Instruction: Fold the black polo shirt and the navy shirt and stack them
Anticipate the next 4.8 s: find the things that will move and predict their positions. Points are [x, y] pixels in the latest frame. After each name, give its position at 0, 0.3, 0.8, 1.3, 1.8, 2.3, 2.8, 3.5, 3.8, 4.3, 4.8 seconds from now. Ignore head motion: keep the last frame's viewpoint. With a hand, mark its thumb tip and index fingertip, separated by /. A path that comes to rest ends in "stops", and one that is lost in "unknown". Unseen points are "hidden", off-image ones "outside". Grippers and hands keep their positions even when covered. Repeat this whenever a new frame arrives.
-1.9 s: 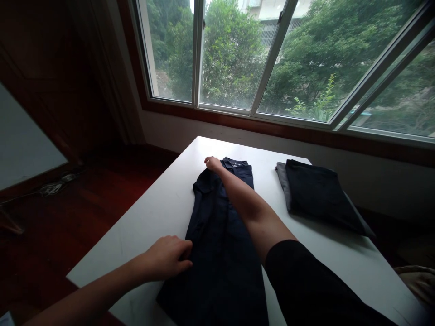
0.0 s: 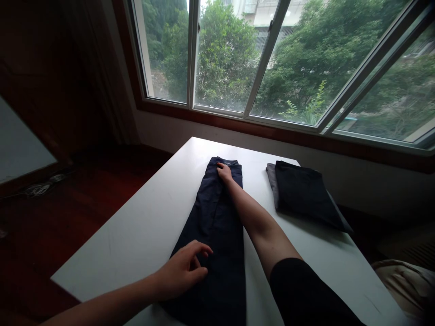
navy collared shirt: [214, 231] [214, 227] [215, 229] [216, 231] [218, 244] [224, 259] [236, 242] [233, 239] [239, 249] stops
left hand: [205, 271]/[213, 256] [208, 279]/[221, 255] [218, 323]/[235, 282] [217, 323]/[233, 283] outside/[242, 316] outside outside/[266, 325] outside [198, 263]/[223, 258] outside/[217, 325] [193, 307]/[222, 291]
right hand: [219, 168]/[218, 163] [219, 164]/[218, 161] [202, 172]/[205, 165] [204, 186]/[205, 176] [218, 189]/[218, 180] [228, 201]/[232, 189] [239, 191]/[242, 185] [245, 185]/[242, 179] [264, 232]/[255, 223] outside outside/[244, 314]

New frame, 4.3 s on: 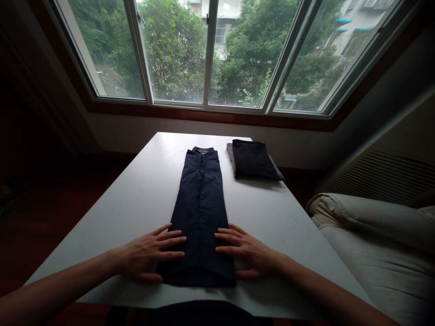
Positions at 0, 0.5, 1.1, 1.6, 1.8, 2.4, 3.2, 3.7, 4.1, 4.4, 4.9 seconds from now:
navy collared shirt: [200, 206] [200, 206] [202, 213] [205, 245] [198, 208] [198, 213] [198, 209] [198, 212] [198, 212] [197, 213] [196, 222]
left hand: [159, 279]/[185, 256] [169, 257]/[189, 237] [164, 266]/[197, 264] [179, 216]/[184, 224] [184, 168]/[183, 171] [195, 197]/[194, 186] [195, 209]/[197, 197] [189, 238]/[194, 218] [168, 241]/[174, 224] [171, 244]/[176, 227] [166, 254]/[169, 250]
right hand: [237, 274]/[217, 251] [220, 258]/[206, 246] [237, 281]/[214, 275] [240, 228]/[232, 233] [216, 172]/[216, 177] [200, 199]/[200, 188] [201, 213]/[203, 198] [204, 245]/[204, 218] [227, 249]/[222, 238] [231, 250]/[225, 245] [232, 260]/[226, 257]

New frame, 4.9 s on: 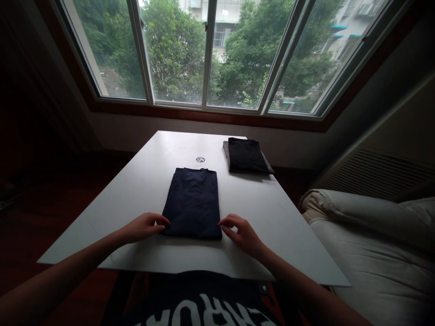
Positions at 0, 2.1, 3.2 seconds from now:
navy collared shirt: [193, 203] [261, 127] [248, 152]
left hand: [167, 226]/[170, 225] [247, 83]/[249, 92] [204, 176]/[206, 171]
right hand: [222, 230]/[217, 229] [316, 79]/[306, 88] [240, 167]/[241, 160]

